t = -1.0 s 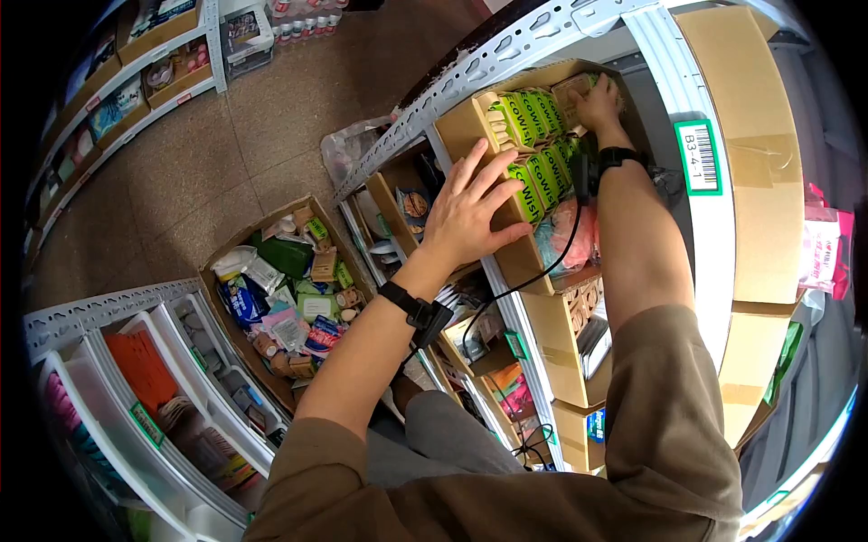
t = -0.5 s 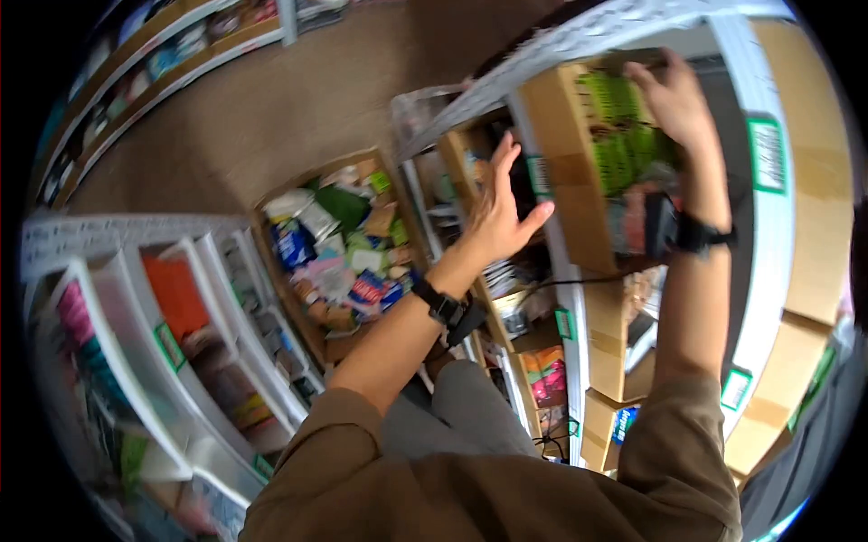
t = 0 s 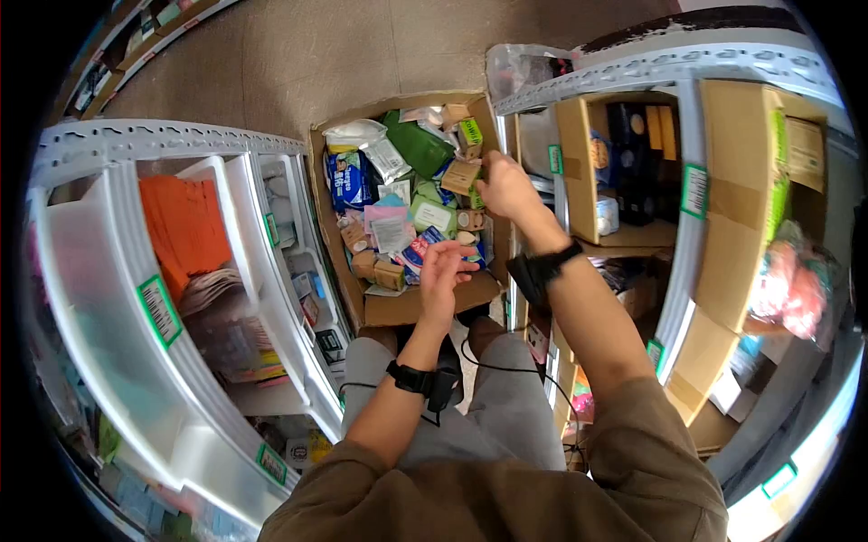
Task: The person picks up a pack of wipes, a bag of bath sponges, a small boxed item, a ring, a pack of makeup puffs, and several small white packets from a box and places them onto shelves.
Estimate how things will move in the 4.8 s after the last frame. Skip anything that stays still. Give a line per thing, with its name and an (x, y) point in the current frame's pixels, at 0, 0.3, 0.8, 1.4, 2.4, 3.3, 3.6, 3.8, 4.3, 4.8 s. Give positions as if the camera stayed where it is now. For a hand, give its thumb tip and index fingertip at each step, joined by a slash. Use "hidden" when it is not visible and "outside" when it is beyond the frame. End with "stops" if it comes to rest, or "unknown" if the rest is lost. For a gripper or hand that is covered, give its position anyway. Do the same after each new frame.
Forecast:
green and brown EcoWish wipes pack: (469, 135) (466, 140) (456, 150) (403, 247) (410, 249) (433, 266) (528, 296) (670, 347) (706, 364) (682, 352)
green and brown EcoWish wipes pack: (460, 176) (460, 176) (460, 176) (460, 176) (439, 205) (438, 240) (540, 259) (691, 300) (739, 331) (742, 347)
left hand: (451, 249)/(457, 243) (429, 246)/(435, 240) (445, 247)/(436, 230) (416, 251)/(389, 225) (422, 255)/(393, 229) (439, 264)/(415, 230) (530, 295)/(501, 233) (651, 348)/(661, 241) (685, 393)/(695, 272) (687, 353)/(670, 285)
right hand: (482, 176)/(489, 158) (468, 140)/(459, 126) (449, 164)/(458, 139) (448, 202)/(463, 192) (441, 215)/(451, 180) (445, 277)/(446, 225) (537, 315)/(572, 241) (648, 366)/(745, 296) (741, 385)/(757, 333) (728, 401)/(764, 365)

